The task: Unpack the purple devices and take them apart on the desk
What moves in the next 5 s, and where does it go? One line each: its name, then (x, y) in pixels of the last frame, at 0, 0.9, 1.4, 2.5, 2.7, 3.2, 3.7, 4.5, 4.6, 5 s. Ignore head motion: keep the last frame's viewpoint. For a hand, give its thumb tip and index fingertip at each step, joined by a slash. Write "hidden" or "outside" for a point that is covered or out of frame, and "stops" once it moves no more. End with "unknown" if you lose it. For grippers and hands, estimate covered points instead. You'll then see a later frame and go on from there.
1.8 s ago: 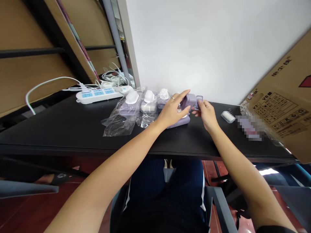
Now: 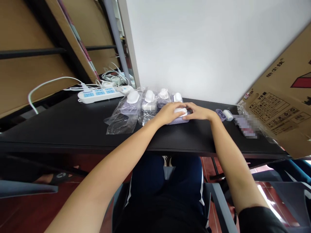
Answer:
purple perforated device shell: (178, 119) (180, 104) (176, 100) (185, 104) (185, 105) (185, 104) (183, 98) (184, 99) (185, 100) (182, 101)
white oval brush: (181, 112) (189, 98) (189, 97) (195, 102) (198, 102) (201, 102) (210, 104) (214, 105) (220, 105) (220, 105)
left hand: (183, 112)/(186, 106) (165, 84)/(168, 87) (184, 100)/(169, 82) (190, 115)/(186, 89) (191, 119)/(183, 90) (191, 119)/(181, 89) (189, 114)/(176, 82) (191, 116)/(182, 85) (191, 115)/(180, 83) (181, 98)/(182, 92)
right hand: (184, 118)/(180, 105) (188, 100)/(187, 106) (187, 98)/(183, 101) (192, 98)/(179, 97) (191, 99)/(181, 95) (190, 98)/(182, 95) unknown

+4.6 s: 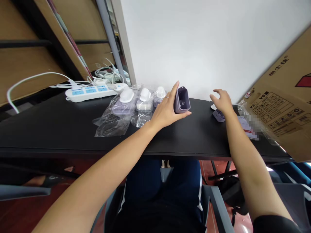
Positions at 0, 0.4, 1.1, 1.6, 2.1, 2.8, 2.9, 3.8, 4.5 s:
purple perforated device shell: (182, 100) (183, 102) (214, 106) (215, 107) (218, 110) stops
purple device with white brush: hidden hidden (176, 103) (178, 105) (180, 105) (169, 98) (173, 103) (178, 120) (177, 121)
clear plastic roller cover: hidden hidden hidden hidden hidden (172, 76) (180, 84) (193, 106) (213, 100)
white roller head: hidden hidden hidden hidden hidden (170, 78) (179, 85) hidden (191, 110)
purple end cap: hidden hidden hidden hidden hidden (167, 114) (169, 118) (166, 127) (167, 128)
left hand: (190, 116)/(178, 82) (179, 97)/(181, 91) (174, 108)/(174, 104) (176, 110)/(177, 110) (171, 108)/(175, 112) (173, 88)/(175, 91) (177, 94)/(181, 99) (184, 110)/(187, 119) (184, 110)/(186, 121)
right hand: (209, 96)/(211, 92) (179, 108)/(180, 90) (212, 105)/(216, 100) (215, 105)/(220, 102) (176, 110)/(183, 98) (178, 111)/(178, 95) (190, 100)/(187, 93) (188, 104)/(186, 110) (209, 101)/(213, 96)

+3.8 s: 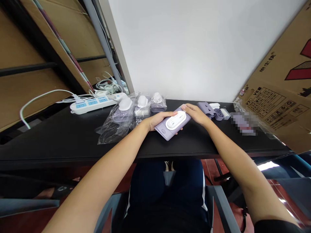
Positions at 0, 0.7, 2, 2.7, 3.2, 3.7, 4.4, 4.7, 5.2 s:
purple device with white brush: (173, 122) (173, 124) (176, 111) stops
clear plastic roller cover: (186, 108) (206, 101) (208, 107) stops
white roller head: hidden (185, 112) (184, 106) (185, 106) (185, 107) (189, 101) (200, 106) (195, 111) (198, 113)
left hand: (178, 113)/(183, 121) (179, 112)/(182, 122) (177, 115)/(179, 103) (178, 116)/(180, 104) (178, 116)/(181, 104) (176, 113)/(176, 100) stops
right hand: (181, 106)/(181, 112) (204, 102)/(207, 96) (184, 107)/(180, 102) (184, 107)/(180, 104) (183, 107)/(180, 104) (192, 97)/(189, 98) (197, 105)/(198, 103) (194, 112)/(196, 110) (206, 106)/(208, 103)

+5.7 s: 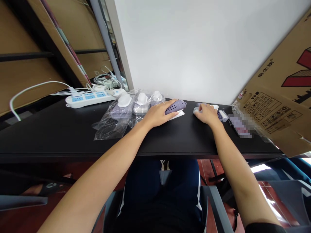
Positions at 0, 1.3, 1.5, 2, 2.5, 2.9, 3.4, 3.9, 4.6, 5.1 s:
purple device with white brush: (175, 108) (168, 105) (166, 101) (176, 99) (171, 108) (170, 107) (170, 107) (170, 107) (169, 107) (167, 106)
purple end cap: hidden (166, 119) (168, 115) (189, 103) (184, 109) stops
left hand: (176, 113)/(178, 100) (167, 93)/(159, 82) (160, 88)/(154, 80) (162, 90)/(157, 85) (163, 93)/(166, 97) (161, 90)/(163, 96) (162, 90)/(164, 96) (161, 90)/(164, 97) (162, 90)/(163, 97) (160, 89)/(162, 96)
right hand: (197, 112)/(199, 112) (185, 105)/(182, 108) (177, 112)/(176, 117) (189, 102)/(187, 105) (182, 109)/(186, 111) (183, 107)/(186, 109) (183, 107)/(185, 109) (182, 107)/(183, 108) (180, 110)/(183, 109) (181, 110)/(183, 109)

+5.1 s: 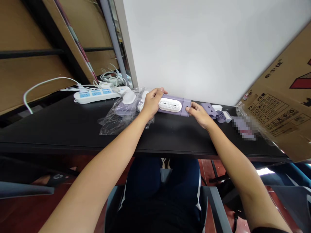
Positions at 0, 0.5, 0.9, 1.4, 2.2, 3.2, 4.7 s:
purple device with white brush: (171, 105) (168, 101) (167, 100) (169, 103) (178, 119) stops
purple end cap: (187, 108) (191, 106) (198, 101) (217, 97) (208, 99) (193, 114) (191, 113)
metal coil spring: hidden (184, 100) (188, 100) (202, 98) (194, 101) (187, 112) (185, 107)
small purple push plate: hidden hidden hidden (191, 99) (183, 104) (181, 109) (180, 105)
left hand: (164, 87)/(165, 95) (159, 83)/(162, 93) (157, 82)/(160, 93) (161, 86)/(161, 95) (173, 101)/(174, 101) (180, 118)/(183, 102) (182, 111)/(181, 104)
right hand: (184, 108)/(186, 108) (191, 105)/(190, 107) (200, 99)/(198, 102) (221, 92)/(212, 98) (213, 92)/(203, 101) (193, 107)/(194, 112) (183, 111)/(182, 106)

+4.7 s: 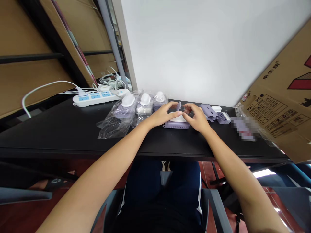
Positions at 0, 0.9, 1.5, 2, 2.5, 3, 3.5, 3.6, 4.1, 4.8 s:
purple end cap: (190, 115) (193, 117) (195, 119) (194, 119) (189, 108) (184, 111) (180, 106) (180, 106) (181, 107) (189, 103)
metal coil spring: (184, 109) (183, 110) (183, 110) (183, 109) (210, 100) (209, 101) (214, 93) (216, 98) (217, 109) (217, 110)
small purple push plate: (179, 107) (183, 108) (208, 108) hidden hidden hidden hidden hidden hidden hidden
left hand: (181, 113)/(181, 106) (183, 118)/(183, 102) (180, 113)/(183, 107) (181, 112)/(182, 106) (184, 117)/(185, 100) (184, 121)/(186, 101) (181, 116)/(180, 97) (180, 116)/(180, 96) (182, 117)/(181, 97) (182, 118)/(184, 97)
right hand: (182, 113)/(182, 108) (182, 111)/(184, 114) (208, 110)/(207, 110) (190, 116)/(187, 114) (194, 107)/(195, 105) (192, 106)/(192, 106) (214, 102)/(214, 102) (216, 107)/(215, 106) (220, 108)/(219, 108) (191, 107)/(194, 99)

